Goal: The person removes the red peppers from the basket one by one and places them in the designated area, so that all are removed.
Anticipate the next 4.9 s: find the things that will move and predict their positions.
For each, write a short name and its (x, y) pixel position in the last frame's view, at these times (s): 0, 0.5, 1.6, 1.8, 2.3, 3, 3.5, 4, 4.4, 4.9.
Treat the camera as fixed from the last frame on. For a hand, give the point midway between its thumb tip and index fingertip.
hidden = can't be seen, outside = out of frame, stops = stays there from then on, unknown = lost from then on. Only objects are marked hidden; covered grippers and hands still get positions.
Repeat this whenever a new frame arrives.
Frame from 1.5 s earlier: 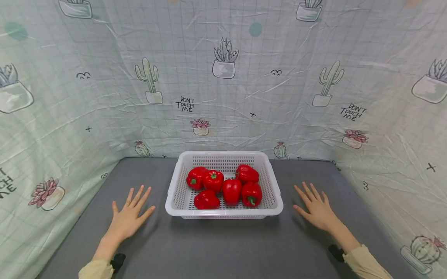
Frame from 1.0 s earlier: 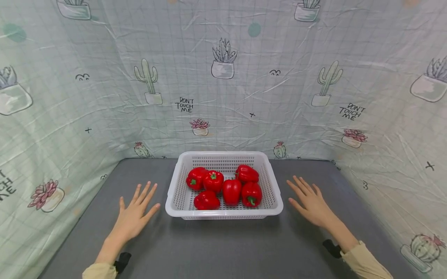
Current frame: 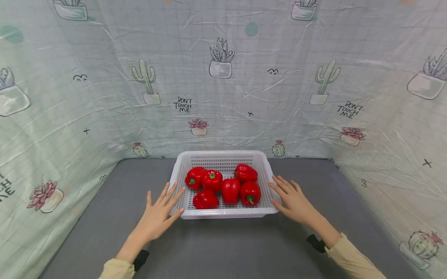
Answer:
right hand: (270, 194) (265, 191) (252, 190) (251, 191) (249, 196) (247, 200) stops

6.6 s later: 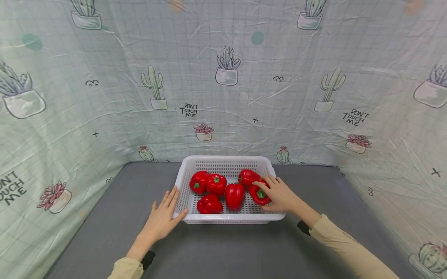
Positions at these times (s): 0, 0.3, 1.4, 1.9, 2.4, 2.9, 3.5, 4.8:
red bell pepper: (261, 193) (260, 193) (275, 180) (291, 176) (295, 177) (296, 174) (293, 167) (289, 172)
right hand: (256, 197) (255, 197) (270, 180) (287, 176) (291, 177) (292, 174) (289, 166) (285, 170)

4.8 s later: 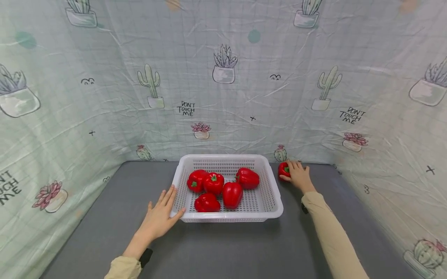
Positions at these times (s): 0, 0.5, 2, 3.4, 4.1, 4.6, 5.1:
right hand: (282, 168) (282, 168) (278, 167) (251, 188) (246, 170) (239, 173) (242, 180)

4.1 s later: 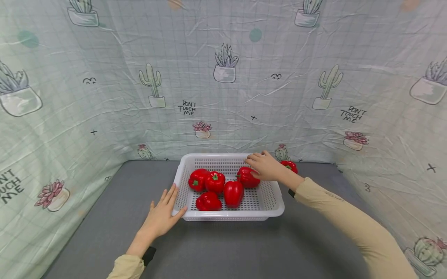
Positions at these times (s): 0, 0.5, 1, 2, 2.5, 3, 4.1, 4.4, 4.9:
red bell pepper: (248, 177) (248, 177) (248, 177) (248, 177) (251, 178) (251, 179) (256, 178) (259, 176) (265, 174)
right hand: (247, 169) (241, 172) (243, 179) (243, 182) (245, 182) (245, 182) (249, 182) (253, 180) (261, 176)

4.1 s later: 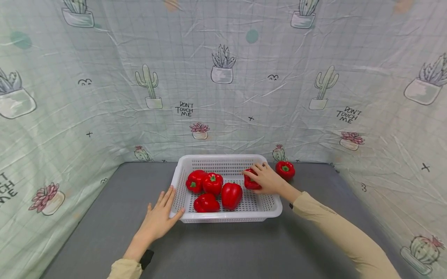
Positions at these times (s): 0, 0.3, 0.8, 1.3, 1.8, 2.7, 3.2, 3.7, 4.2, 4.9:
red bell pepper: (254, 179) (257, 177) (263, 175) (272, 173) (286, 171) (308, 172) (308, 172) (308, 172) (305, 172) (304, 171)
right hand: (247, 183) (251, 181) (259, 177) (269, 174) (282, 173) (305, 171) (306, 171) (306, 171) (304, 170) (301, 171)

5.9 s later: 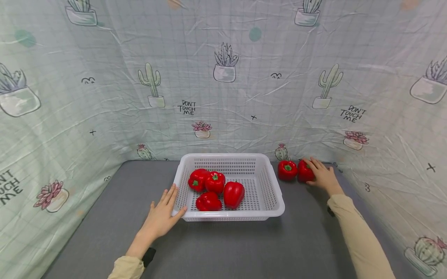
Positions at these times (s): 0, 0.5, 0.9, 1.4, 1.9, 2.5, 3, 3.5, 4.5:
right hand: (305, 171) (301, 169) (296, 168) (284, 168) (265, 172) (238, 183) (225, 179) (215, 180) (209, 186)

